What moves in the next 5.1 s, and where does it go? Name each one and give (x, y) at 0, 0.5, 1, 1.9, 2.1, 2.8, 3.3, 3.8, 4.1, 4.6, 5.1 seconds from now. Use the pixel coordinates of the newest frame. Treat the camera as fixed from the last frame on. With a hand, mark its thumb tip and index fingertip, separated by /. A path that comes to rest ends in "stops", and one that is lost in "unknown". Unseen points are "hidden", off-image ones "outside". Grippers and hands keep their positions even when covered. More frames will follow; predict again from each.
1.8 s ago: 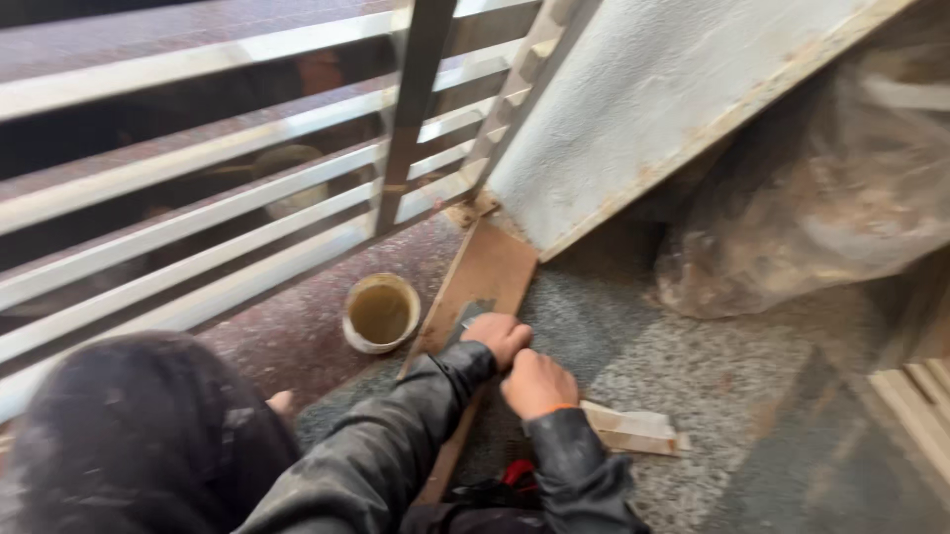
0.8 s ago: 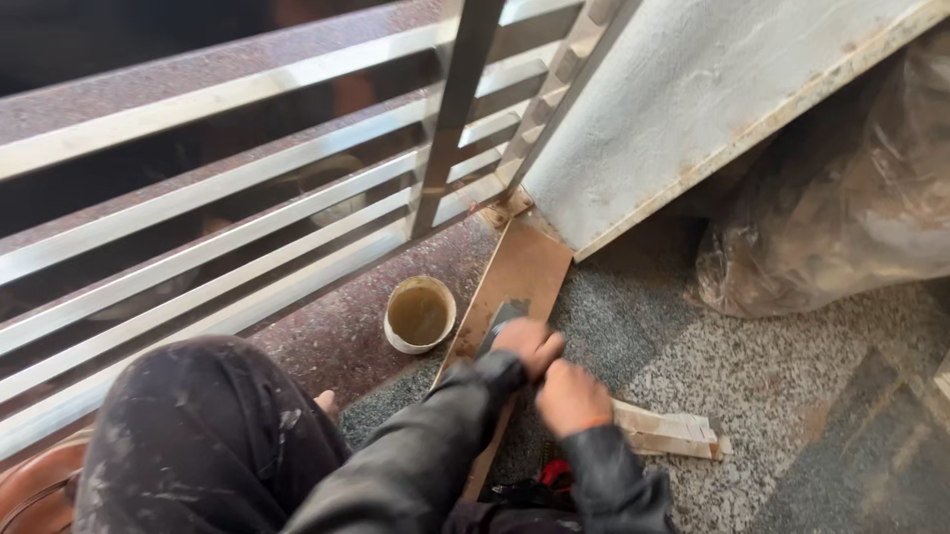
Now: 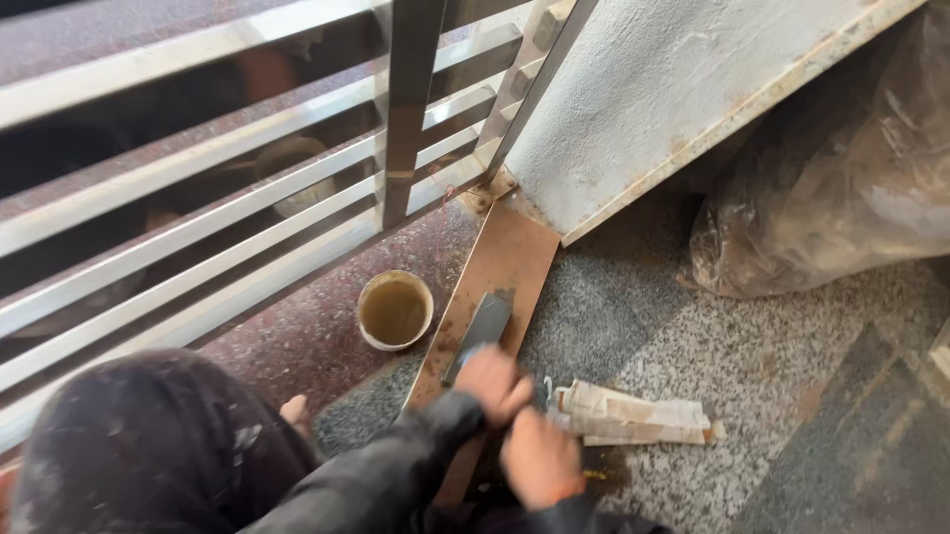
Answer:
wood-handled chisel: (514, 411) (516, 400) (508, 403) (512, 441) (519, 352) (523, 385) (530, 402) (532, 411) (538, 359) (518, 363) (521, 363)
left hand: (530, 379)/(505, 382) (534, 365)/(514, 369) (526, 374)/(506, 379) (528, 387)/(510, 388) (536, 346)/(523, 352) (539, 350)/(523, 353) (543, 362)/(526, 367) (541, 358)/(524, 362) (545, 352)/(531, 354) (532, 353)/(517, 359) (527, 350)/(521, 355)
right hand: (513, 433)/(521, 430) (521, 415)/(523, 421) (509, 423)/(510, 419) (512, 451)/(518, 455) (523, 370)/(527, 371) (530, 396)/(534, 398) (537, 418)/(541, 417) (528, 426)/(535, 425) (534, 376)/(540, 374) (522, 386)/(527, 384) (520, 383)/(525, 379)

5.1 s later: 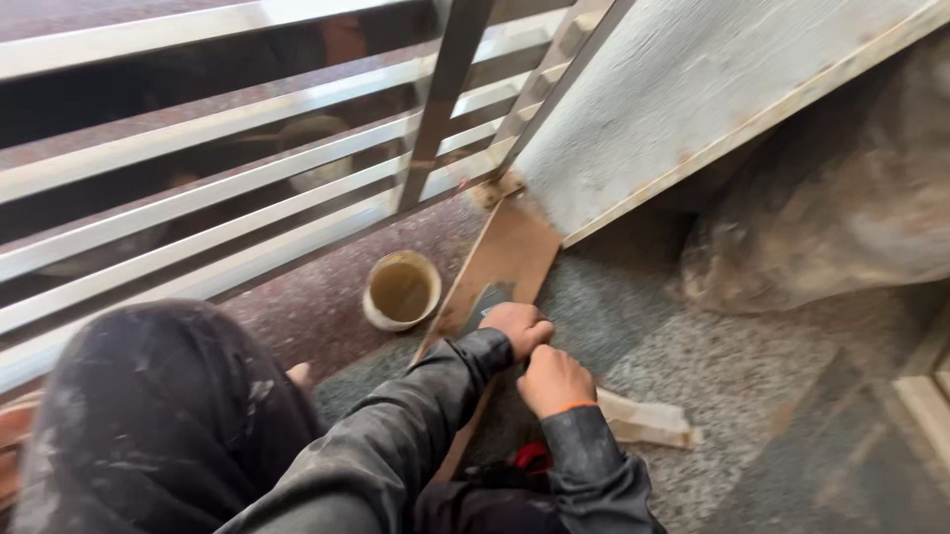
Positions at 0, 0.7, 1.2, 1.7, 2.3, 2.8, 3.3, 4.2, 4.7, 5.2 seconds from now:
wood-handled chisel: (533, 356) (527, 410) (527, 409) (534, 388) (531, 353) (529, 347) (527, 348) (518, 400) (517, 393) (525, 389)
left hand: (540, 343)/(532, 348) (545, 356)/(527, 358) (546, 361)/(534, 363) (556, 337)/(542, 341) (546, 338)/(523, 341) (551, 333)/(529, 335) (546, 339)/(528, 342) (534, 365)/(518, 368) (537, 360)/(517, 364) (541, 358)/(519, 355)
right hand: (530, 376)/(535, 372) (527, 418)/(530, 420) (530, 414)/(532, 416) (540, 398)/(542, 402) (535, 371)/(537, 374) (532, 365)/(535, 364) (532, 369)/(535, 366) (514, 422)/(523, 406) (511, 413)/(521, 403) (520, 403)/(522, 391)

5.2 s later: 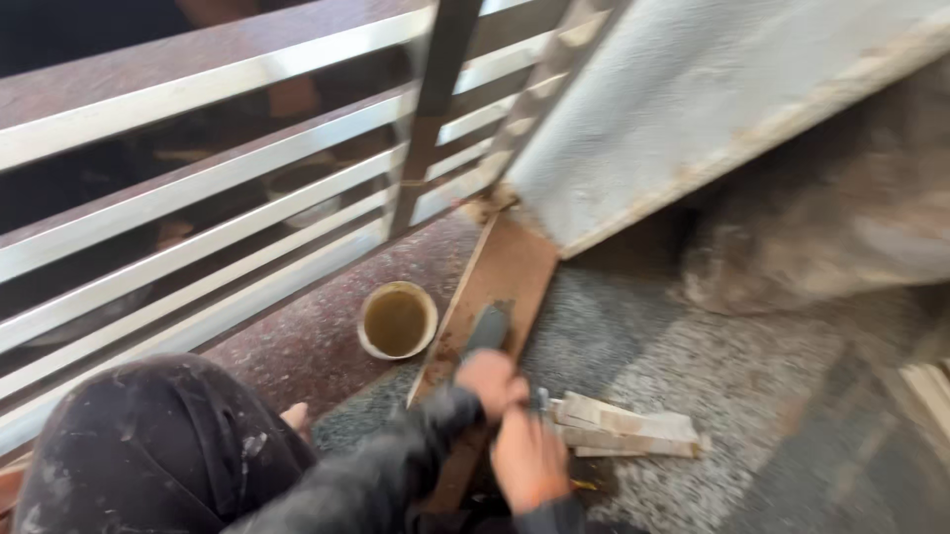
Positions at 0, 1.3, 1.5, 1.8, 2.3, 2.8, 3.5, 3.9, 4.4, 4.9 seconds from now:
wood-handled chisel: (511, 415) (477, 345) (471, 352) (496, 391) (522, 433) (509, 443) (516, 454) (542, 483) (482, 479) (532, 473)
left hand: (525, 383)/(504, 381) (414, 305)/(408, 290) (415, 304)/(413, 292) (403, 299)/(404, 287) (462, 349)/(404, 367) (493, 457)/(482, 371) (489, 435)/(474, 354) (479, 457)/(462, 379) (462, 373)/(451, 382) (463, 369)/(457, 382)
right hand: (507, 429)/(508, 417) (443, 341)/(449, 337) (437, 346)/(446, 339) (481, 403)/(485, 360) (512, 443)/(529, 408) (499, 448)/(508, 417) (510, 470)/(526, 435) (527, 496)/(550, 458) (476, 498)/(503, 452) (524, 484)/(540, 443)

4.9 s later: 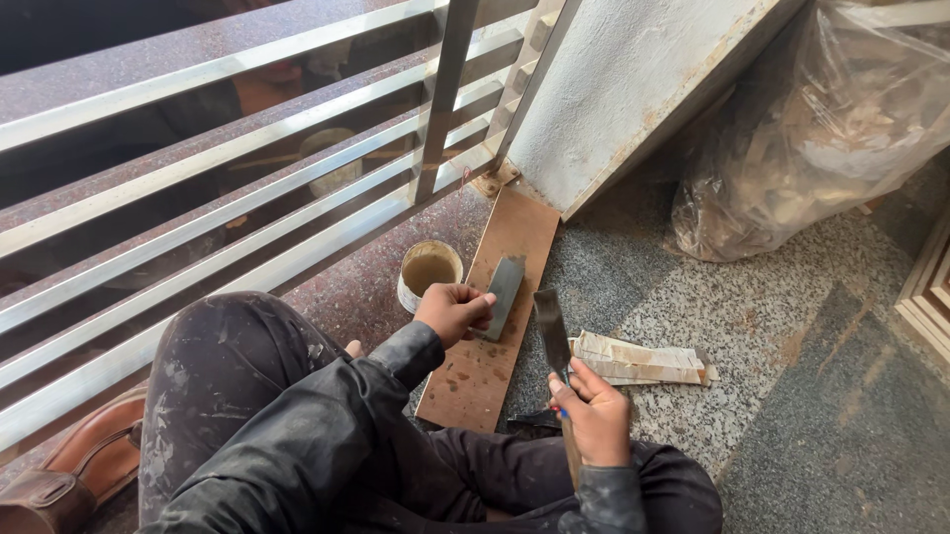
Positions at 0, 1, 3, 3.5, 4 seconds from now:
wood-handled chisel: (561, 378) (534, 393) hidden (497, 398) (472, 394)
right hand: (555, 385)/(566, 357) (535, 384)/(523, 398) unknown

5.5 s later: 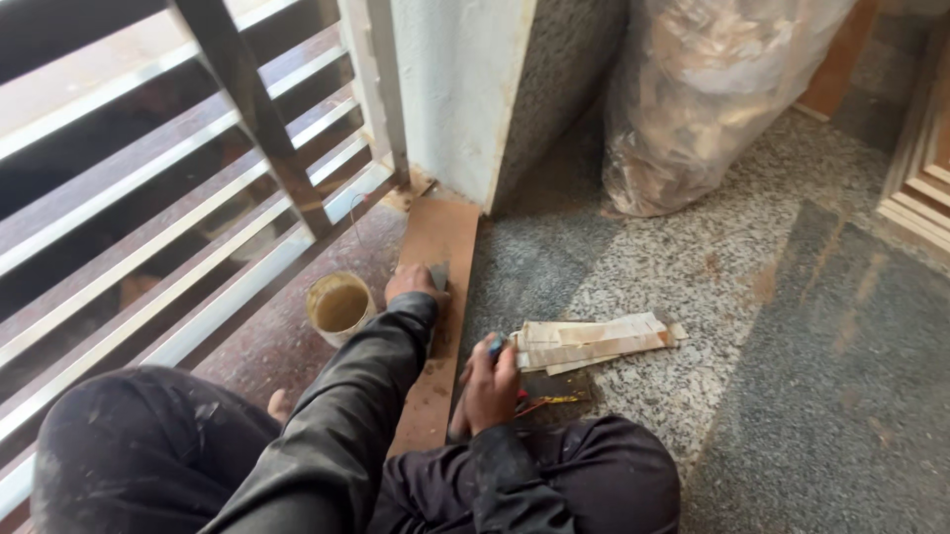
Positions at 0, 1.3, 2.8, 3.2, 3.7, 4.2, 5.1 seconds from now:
wood-handled chisel: (493, 353) (512, 340) (501, 339) (498, 340) (506, 337) (503, 341) (464, 274)
gray sharpening stone: (436, 303) (430, 328) (434, 301) (436, 299) (436, 308) (437, 306) (420, 317)
left hand: (451, 296)/(431, 287) (443, 304)/(422, 309) (449, 317)/(420, 294) (452, 318)/(428, 296) (453, 324)/(434, 305) (445, 315)/(429, 301) (407, 365)/(380, 330)
right hand: (488, 339)/(482, 352) (495, 330)/(510, 325) (486, 331)/(499, 326) (483, 331)/(498, 326) (491, 330)/(506, 325) (490, 331)/(504, 327) (434, 277)/(445, 274)

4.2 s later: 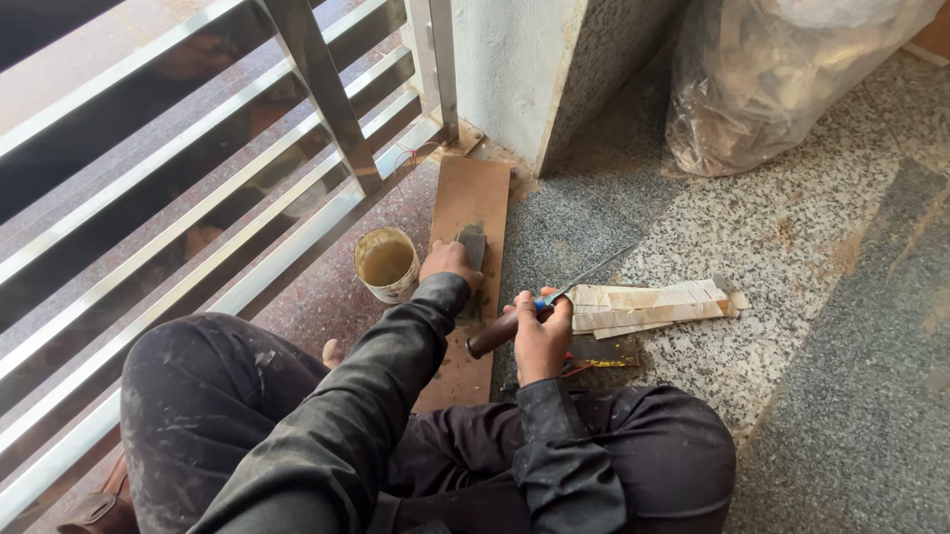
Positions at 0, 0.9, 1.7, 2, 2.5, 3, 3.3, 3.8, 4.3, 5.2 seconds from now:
wood-handled chisel: (540, 306) (500, 234) (567, 251) (555, 251) (583, 288) (522, 321) (519, 325) (520, 327) (519, 323) (530, 314)
left hand: (480, 277)/(463, 262) (440, 327)/(413, 290) (445, 316)/(419, 296) (445, 318)/(425, 297) (454, 341)/(409, 305) (453, 345)/(412, 309) (455, 354)/(416, 313) (463, 351)/(435, 307) (461, 334)/(423, 292) (462, 331)/(427, 290)
right hand: (526, 295)/(541, 291) (468, 237)/(479, 234) (560, 234)/(578, 241) (554, 240)/(566, 244) (561, 270)/(576, 267) (513, 315)/(518, 328) (511, 322)/(522, 327) (511, 322)/(518, 327) (508, 312)/(518, 320) (519, 306)/(516, 311)

